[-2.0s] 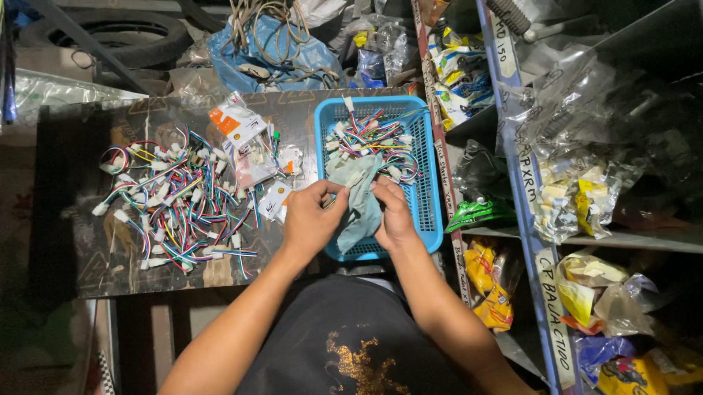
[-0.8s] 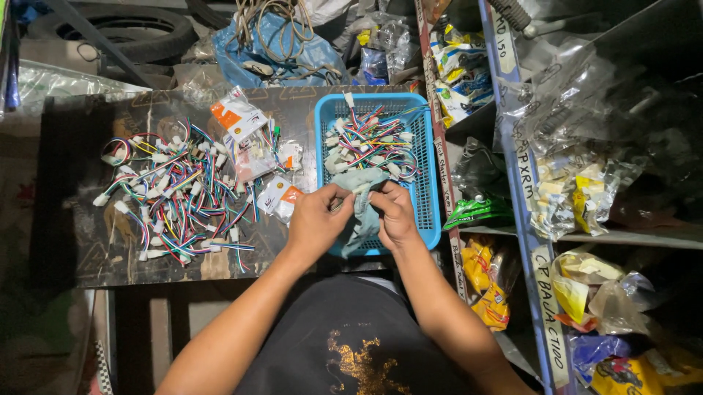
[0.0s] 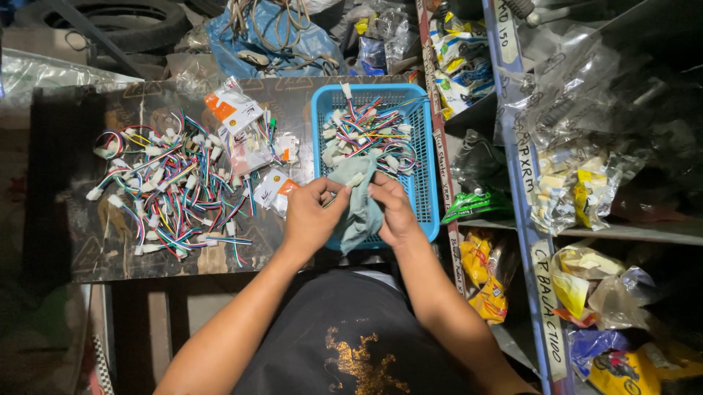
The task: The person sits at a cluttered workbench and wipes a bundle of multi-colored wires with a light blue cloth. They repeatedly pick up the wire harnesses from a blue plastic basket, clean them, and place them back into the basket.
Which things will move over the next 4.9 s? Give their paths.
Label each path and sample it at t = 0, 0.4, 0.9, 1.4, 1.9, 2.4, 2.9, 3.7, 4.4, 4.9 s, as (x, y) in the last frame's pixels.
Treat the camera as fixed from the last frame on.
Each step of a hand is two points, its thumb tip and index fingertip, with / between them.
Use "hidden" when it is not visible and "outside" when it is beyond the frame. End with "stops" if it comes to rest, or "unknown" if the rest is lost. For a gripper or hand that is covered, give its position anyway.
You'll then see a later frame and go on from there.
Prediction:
light blue cloth: (358, 200) (346, 204) (334, 206) (317, 209) (327, 220) (335, 216) (353, 200) (421, 171) (286, 218) (261, 254)
multi-colored wire harness with white connector: (345, 189) (329, 194) (310, 192) (305, 195) (301, 198) (306, 193) (311, 187) (355, 191) hidden hidden
left hand: (348, 193)/(346, 196) (334, 194)/(334, 196) (314, 191)/(314, 191) (308, 210)/(313, 211) (307, 195)/(305, 194) (306, 187)/(313, 188) (284, 181)/(290, 175) (312, 195)/(311, 190) (269, 254)/(258, 244) (257, 258)/(239, 243)
right hand: (368, 187)/(361, 174) (349, 186)/(349, 176) (333, 194)/(339, 178) (324, 200)/(317, 201) (329, 203)/(334, 201) (334, 208)/(334, 202) (358, 197)/(359, 189) (438, 163)/(440, 161) (281, 216)/(284, 211) (256, 256)/(251, 243)

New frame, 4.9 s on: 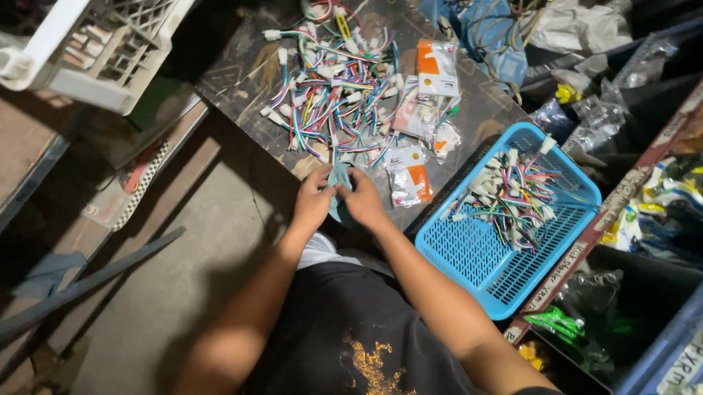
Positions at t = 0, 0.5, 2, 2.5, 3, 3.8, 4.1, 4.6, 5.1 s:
light blue cloth: (339, 189) (403, 195) (441, 237) (446, 237) (452, 234) (457, 227) (445, 228) (445, 237) (437, 245)
multi-colored wire harness with white connector: (333, 165) (417, 156) (432, 211) (431, 209) (438, 203) (430, 214) (438, 207) (431, 209) (426, 204)
left hand: (335, 189)/(329, 165) (408, 172)/(408, 150) (446, 198)/(450, 194) (445, 206)/(447, 199) (447, 191)/(446, 192) (441, 206)/(434, 191) (441, 216)/(438, 208) (440, 205)/(423, 198) (427, 194)/(432, 199)
right hand: (337, 187)/(339, 174) (407, 188)/(412, 184) (444, 216)/(442, 227) (444, 219)/(444, 230) (451, 221)/(451, 235) (472, 212)/(466, 219) (448, 208)/(448, 210) (450, 215)/(449, 225) (439, 219)/(444, 240)

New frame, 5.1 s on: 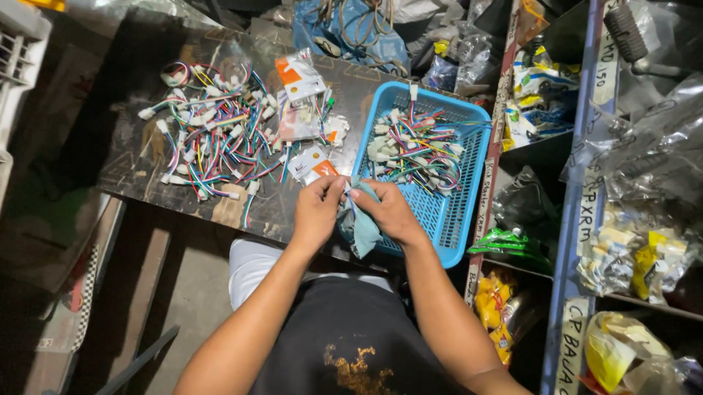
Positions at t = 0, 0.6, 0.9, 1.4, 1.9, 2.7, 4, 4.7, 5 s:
light blue cloth: (360, 219) (353, 218) (357, 215) (372, 196) (378, 196) (418, 172) (311, 164) (357, 182) (361, 181)
multi-colored wire harness with white connector: (347, 191) (339, 195) (342, 194) (320, 183) (372, 199) (376, 194) (400, 189) stops
multi-colored wire harness with white connector: (249, 201) (249, 201) (249, 201) (249, 201) (249, 201) (249, 201) (280, 179) (342, 183) (336, 176)
left hand: (340, 181)/(348, 184) (332, 177)/(332, 177) (340, 177)/(324, 162) (317, 173)/(322, 175) (370, 207)/(374, 205) (374, 198)/(375, 196) (284, 190)/(283, 174) (354, 190)/(347, 184) (337, 174)/(338, 168)
right hand: (350, 197)/(364, 213) (348, 202)/(359, 216) (350, 202)/(360, 215) (384, 177)/(379, 188) (386, 168)/(377, 179) (433, 161)/(437, 151) (318, 170)/(318, 151) (362, 171)/(362, 184) (365, 158)/(357, 171)

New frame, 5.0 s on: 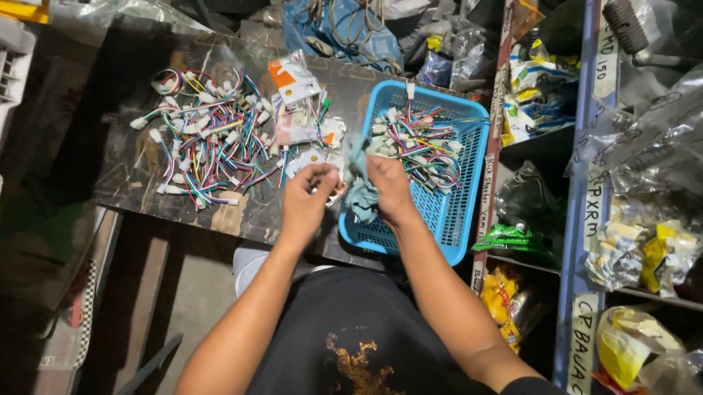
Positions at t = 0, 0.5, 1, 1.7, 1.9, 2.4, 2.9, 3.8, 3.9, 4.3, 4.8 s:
light blue cloth: (359, 181) (345, 201) (354, 192) (348, 215) (344, 216) (337, 216) (329, 216) (349, 213) (347, 210) (348, 204) (350, 205)
multi-colored wire harness with white connector: (334, 178) (326, 190) (324, 192) (329, 182) (324, 185) (316, 193) (296, 176) (298, 159) (313, 162) (330, 167) (338, 159)
left hand: (334, 176)/(335, 169) (329, 179)/(332, 181) (310, 171)/(313, 160) (336, 181)/(321, 167) (334, 183)/(317, 170) (324, 193)/(305, 181) (290, 164)/(257, 161) (311, 160)/(309, 164) (324, 168)/(323, 171) (339, 177)/(336, 177) (347, 173)/(342, 174)
right hand: (362, 158)/(354, 172) (338, 182)/(353, 198) (363, 162)/(355, 172) (336, 195)/(347, 202) (331, 200)/(333, 206) (330, 209)/(326, 208) (322, 206)/(328, 214) (359, 187)/(355, 191) (354, 187)/(353, 196) (340, 196)/(355, 210) (347, 203)/(350, 195)

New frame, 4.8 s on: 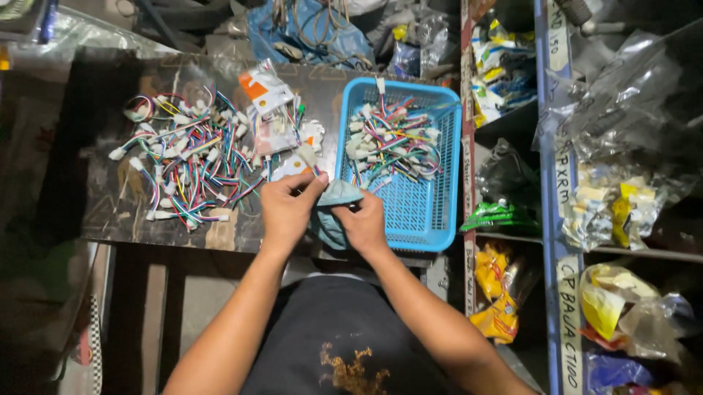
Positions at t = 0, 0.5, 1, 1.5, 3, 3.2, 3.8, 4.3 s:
light blue cloth: (334, 210) (336, 196) (322, 183) (323, 192) (403, 229) (392, 213) (383, 197) (386, 205)
multi-colored wire harness with white connector: (314, 168) (320, 154) (314, 133) (316, 147) (397, 183) (385, 168) (368, 160) (374, 153)
left hand: (326, 180)/(321, 181) (332, 167)/(324, 170) (323, 147)/(318, 148) (325, 160)/(318, 162) (401, 205)/(398, 205) (391, 191)/(387, 191) (374, 178)/(371, 176) (381, 173)/(376, 168)
right hand: (331, 208)/(333, 200) (336, 185)/(330, 183) (315, 181)/(313, 176) (319, 184)/(320, 175) (397, 224)/(395, 217) (389, 210)/(386, 205) (375, 194)/(376, 193) (381, 194)/(389, 197)

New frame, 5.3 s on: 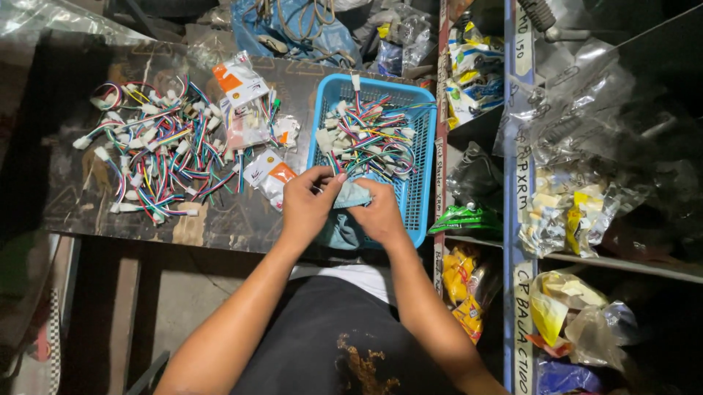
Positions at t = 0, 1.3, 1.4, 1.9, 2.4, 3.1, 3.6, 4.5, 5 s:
light blue cloth: (345, 212) (346, 215) (349, 211) (351, 204) (352, 195) (327, 148) (365, 157) (374, 173) (373, 186)
multi-colored wire harness with white connector: (333, 161) (338, 165) (341, 163) (344, 153) (340, 149) (352, 153) (337, 148) (353, 157) (339, 159)
left hand: (341, 180)/(339, 176) (345, 183)/(342, 178) (347, 181)/(343, 176) (353, 170)/(347, 172) (344, 165)/(342, 161) (347, 175)/(347, 181) (338, 167)/(341, 170) (352, 177)/(351, 182) (343, 160)/(336, 153)
right hand: (341, 199)/(348, 201) (346, 203)/(346, 197) (348, 199)/(346, 193) (359, 187)/(357, 186) (348, 189)/(349, 183) (344, 158)/(337, 147) (383, 161)/(387, 131) (370, 160)/(367, 153) (339, 166)/(341, 176)

